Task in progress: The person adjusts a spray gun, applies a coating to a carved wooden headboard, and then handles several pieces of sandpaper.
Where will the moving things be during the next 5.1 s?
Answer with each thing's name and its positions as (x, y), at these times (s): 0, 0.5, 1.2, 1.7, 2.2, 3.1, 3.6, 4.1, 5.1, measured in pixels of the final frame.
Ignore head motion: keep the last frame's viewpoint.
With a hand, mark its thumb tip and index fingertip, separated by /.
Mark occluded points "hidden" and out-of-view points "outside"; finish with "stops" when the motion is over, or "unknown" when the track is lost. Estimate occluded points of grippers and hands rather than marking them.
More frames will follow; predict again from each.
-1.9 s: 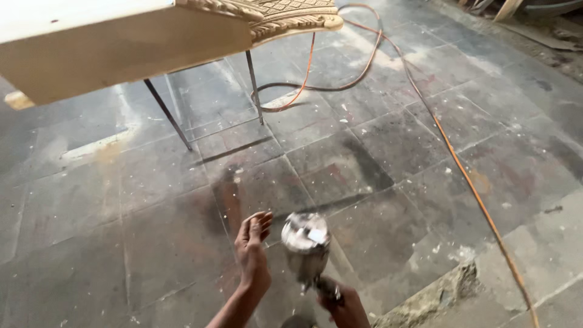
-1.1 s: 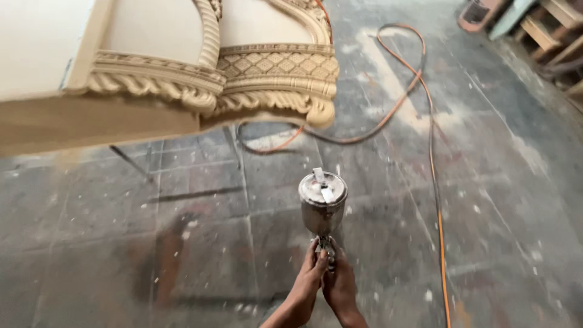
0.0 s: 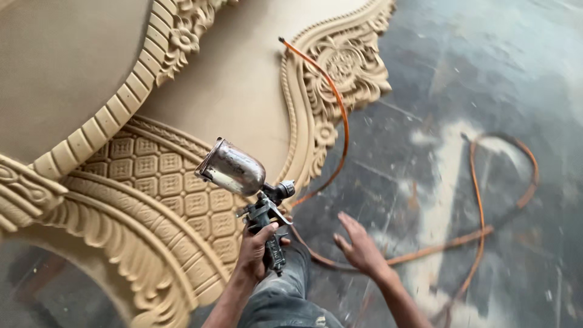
metal spray gun with cup: (259, 193) (293, 104) (302, 69) (258, 37) (224, 45) (248, 36) (270, 22) (284, 6) (297, 32)
orange air hose: (346, 137) (346, 137) (315, 127) (352, 125) (359, 136) (355, 131) (348, 124) (345, 131) (355, 146)
left hand: (276, 225)/(276, 209) (313, 121)/(313, 114) (329, 67)/(315, 71) (288, 37)/(271, 39) (260, 43)/(235, 43) (288, 34)/(262, 33) (309, 22)/(281, 17) (323, 16)/(296, 7) (332, 31)/(304, 28)
right hand: (336, 237)/(341, 214) (346, 83)/(342, 80) (285, 43)/(282, 37) (314, 42)/(306, 38) (310, 74)/(301, 65) (322, 62)/(313, 67) (327, 49)/(321, 62) (337, 55)/(336, 74) (345, 73)/(340, 78)

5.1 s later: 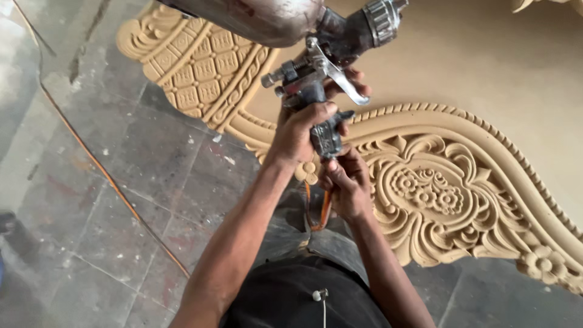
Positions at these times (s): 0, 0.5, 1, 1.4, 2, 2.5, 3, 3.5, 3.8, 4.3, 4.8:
metal spray gun with cup: (312, 47) (264, 68) (207, 101) (189, 113) (192, 124) (201, 131) (241, 106) (284, 72) (301, 54) (298, 61) (293, 115)
orange air hose: (323, 217) (286, 229) (232, 244) (220, 245) (217, 247) (222, 249) (255, 239) (277, 216) (295, 206) (289, 201) (263, 217)
left hand: (334, 107)/(348, 68) (281, 123)/(296, 83) (218, 152)/(242, 123) (199, 164)/(218, 133) (199, 175)/(223, 153) (201, 185)/(230, 159) (245, 161)/(260, 119) (258, 107)/(305, 111) (299, 81)/(315, 96) (298, 95)/(310, 99) (279, 143)/(305, 121)
right hand: (334, 162)/(330, 159) (303, 175)/(304, 158) (246, 196)/(247, 187) (233, 198)/(230, 192) (229, 205)/(224, 200) (241, 206)/(228, 215) (262, 194)/(262, 194) (286, 179)/(273, 177) (300, 162)/(288, 166) (292, 165)/(281, 166) (272, 188)/(321, 156)

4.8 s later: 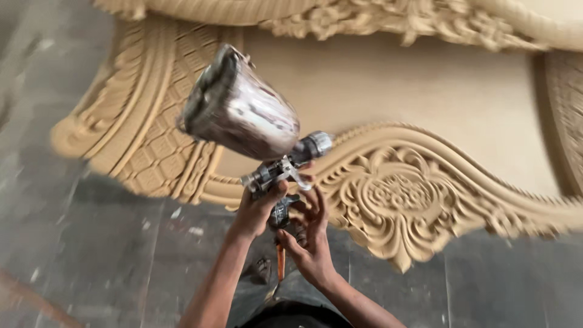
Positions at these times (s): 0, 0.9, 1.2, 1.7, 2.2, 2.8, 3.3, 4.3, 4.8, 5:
metal spray gun with cup: (281, 159) outside outside outside outside outside outside outside outside outside
orange air hose: (281, 264) outside outside outside outside outside outside outside outside outside
left hand: (283, 186)/(293, 162) outside outside outside outside outside outside outside outside outside
right hand: (280, 233)/(313, 188) outside outside outside outside outside outside outside outside outside

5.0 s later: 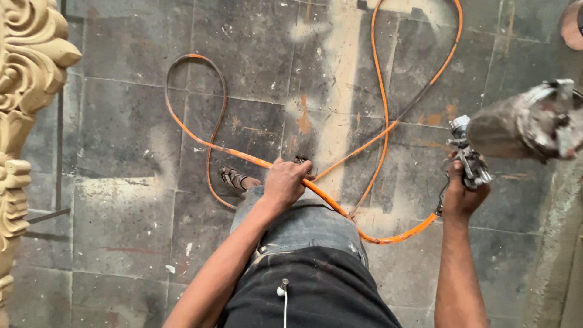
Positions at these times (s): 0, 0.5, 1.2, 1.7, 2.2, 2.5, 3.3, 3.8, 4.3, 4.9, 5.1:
metal spray gun with cup: (478, 146) (487, 143) (444, 106) (393, 89) (398, 88) (408, 87) (430, 105) (430, 110) (423, 92) (377, 69) (334, 62)
orange air hose: (317, 191) (323, 190) (328, 181) (319, 178) (308, 174) (307, 175) (281, 173) (281, 187) (264, 189) (227, 176) (204, 178)
left hand: (312, 175)/(303, 175) (320, 175)/(312, 170) (322, 163)/(330, 145) (303, 152)/(311, 142) (288, 148)/(290, 143) (284, 152)/(290, 146) (383, 113)/(389, 106) (364, 101)/(382, 97) (357, 87)/(371, 79) (315, 77)/(324, 63) (278, 79)/(285, 63)
right hand: (456, 162)/(459, 160) (466, 158)/(467, 156) (427, 133)/(433, 132) (383, 117)/(392, 111) (388, 114)/(392, 110) (395, 118)/(403, 116) (421, 129)/(428, 126) (422, 141)/(420, 122) (429, 130)/(393, 114) (386, 103)/(352, 97) (347, 97)/(314, 94)

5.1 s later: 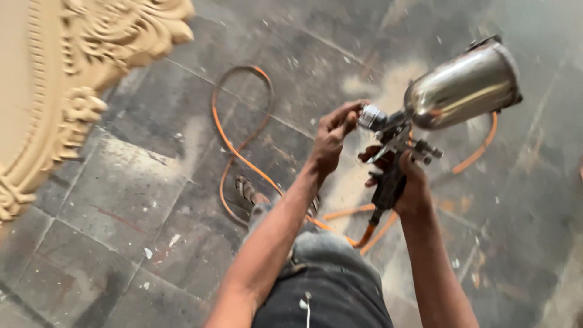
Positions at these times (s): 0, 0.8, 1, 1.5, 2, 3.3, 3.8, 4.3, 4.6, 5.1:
metal spray gun with cup: (410, 118) (193, 111) (197, 116) (194, 96) (170, 83) outside outside outside outside (9, 24)
orange air hose: (260, 171) (163, 165) (157, 169) (146, 158) (149, 134) (40, 116) outside outside (29, 82) (139, 83)
left hand: (356, 115)/(366, 105) (113, 91)/(132, 87) (66, 102)/(90, 83) (67, 111)/(97, 79) (88, 76)/(94, 65) (14, 152)/outside outside outside outside outside
right hand: (412, 149)/(380, 138) (197, 144)/(194, 141) (200, 156)/(204, 158) (199, 128)/(198, 124) (187, 108)/(181, 99) (1, 120)/(6, 115) outside outside outside (26, 44)/(14, 9)

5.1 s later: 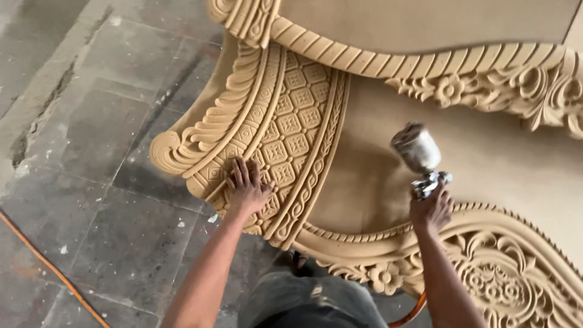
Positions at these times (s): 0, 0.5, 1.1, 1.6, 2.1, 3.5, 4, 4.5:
orange air hose: (414, 310) outside stops
left hand: (272, 182)/(254, 160) (273, 197)/(273, 174) (195, 187)/(201, 165) (161, 150)/(180, 139) (160, 81)/(166, 73) outside outside outside
right hand: (414, 188)/(443, 181) (276, 227)/(284, 199) (213, 177)/(230, 156) (200, 139)/(217, 121) (192, 97)/(212, 84) outside outside outside

